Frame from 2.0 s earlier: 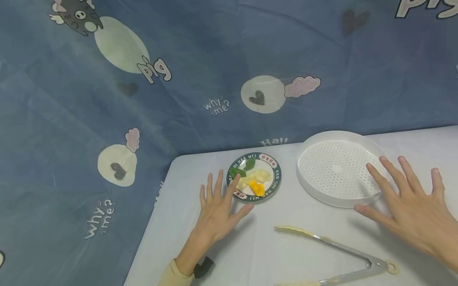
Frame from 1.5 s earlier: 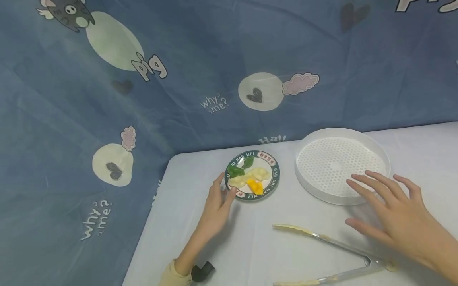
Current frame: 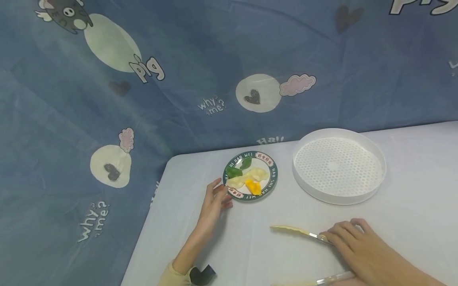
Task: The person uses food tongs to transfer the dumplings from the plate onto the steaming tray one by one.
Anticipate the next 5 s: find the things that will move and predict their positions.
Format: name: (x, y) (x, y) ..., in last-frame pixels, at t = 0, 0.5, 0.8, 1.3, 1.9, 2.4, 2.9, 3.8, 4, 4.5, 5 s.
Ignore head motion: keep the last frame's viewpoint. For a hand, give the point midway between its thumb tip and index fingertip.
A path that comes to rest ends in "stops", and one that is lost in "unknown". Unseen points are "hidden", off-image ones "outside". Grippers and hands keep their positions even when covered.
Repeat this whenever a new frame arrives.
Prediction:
metal tongs with yellow tips: (329, 254) (325, 241) (309, 227) (295, 211) (287, 201) (282, 196) (280, 195) (291, 192) (298, 190) (333, 171) (339, 175)
orange dumpling: (253, 188) (253, 188) (253, 188) (253, 188) (253, 188) (253, 188) (253, 186) (262, 181) (268, 177) (299, 155) (308, 163)
right hand: (314, 258) (307, 243) (294, 227) (284, 213) (281, 207) (278, 202) (276, 200) (288, 198) (296, 195) (331, 182) (337, 186)

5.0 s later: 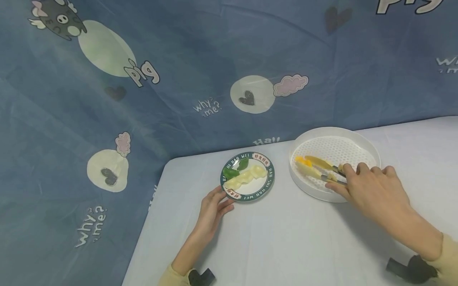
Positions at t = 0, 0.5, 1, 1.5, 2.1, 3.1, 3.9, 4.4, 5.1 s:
metal tongs with yellow tips: (333, 173) (330, 175) (332, 175) (327, 170) (297, 179) (278, 181) (281, 179) (296, 170) (326, 166)
pale cream dumpling: (258, 171) (258, 171) (258, 171) (258, 171) (258, 171) (258, 171) (258, 171) (270, 160) (299, 154)
right hand: (332, 184) (329, 185) (330, 185) (329, 183) (296, 187) (277, 188) (280, 186) (296, 178) (327, 175)

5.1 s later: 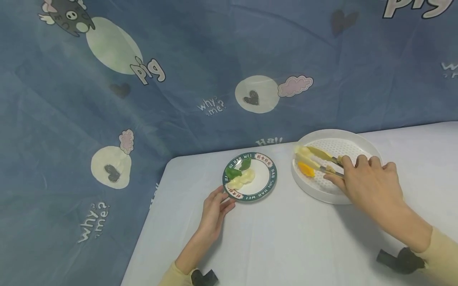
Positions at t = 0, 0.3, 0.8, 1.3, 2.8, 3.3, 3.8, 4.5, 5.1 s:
metal tongs with yellow tips: (330, 165) (334, 167) (337, 167) (338, 166) (303, 174) (288, 184) (279, 186) (271, 183) (270, 183)
pale cream dumpling: (303, 153) (307, 156) (312, 157) stops
right hand: (331, 175) (335, 176) (337, 177) (340, 176) (303, 182) (288, 193) (277, 191) (271, 188) (268, 188)

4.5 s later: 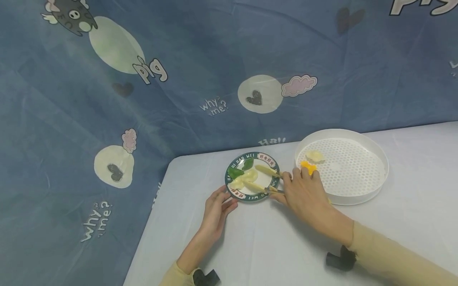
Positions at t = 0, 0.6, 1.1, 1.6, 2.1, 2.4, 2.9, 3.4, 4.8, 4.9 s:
metal tongs with yellow tips: (274, 184) (273, 183) (273, 183) (273, 183) (275, 183) (278, 183) (284, 178) (302, 169) (348, 154) (349, 155)
pale cream dumpling: (250, 176) (250, 176) (250, 176) (253, 175) (256, 176) (257, 177) (264, 172) (279, 162) (326, 146) (326, 147)
right hand: (273, 189) (271, 189) (271, 189) (272, 188) (274, 188) (276, 188) (284, 184) (302, 178) (348, 163) (348, 164)

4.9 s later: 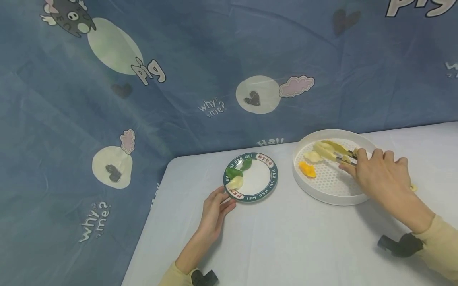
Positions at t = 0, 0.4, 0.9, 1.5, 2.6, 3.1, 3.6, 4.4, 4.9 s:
metal tongs with yellow tips: (346, 156) (347, 157) (349, 156) (343, 153) (296, 175) (277, 184) (266, 188) (259, 187) (262, 188)
right hand: (345, 164) (346, 164) (349, 164) (341, 161) (296, 184) (276, 191) (264, 195) (257, 192) (260, 192)

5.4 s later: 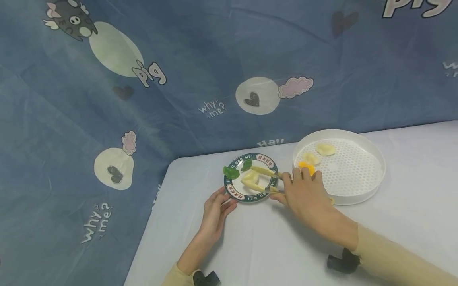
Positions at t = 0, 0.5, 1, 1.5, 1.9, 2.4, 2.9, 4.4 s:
metal tongs with yellow tips: (274, 183) (292, 174) (318, 165) (347, 161) (353, 167) (357, 172) (356, 173) (310, 174)
pale cream dumpling: (250, 177) (266, 166) (292, 156) (320, 152) (325, 157) (329, 162) stops
right hand: (274, 190) (293, 181) (319, 176) (348, 172) (355, 176) (359, 182) (358, 185) (309, 182)

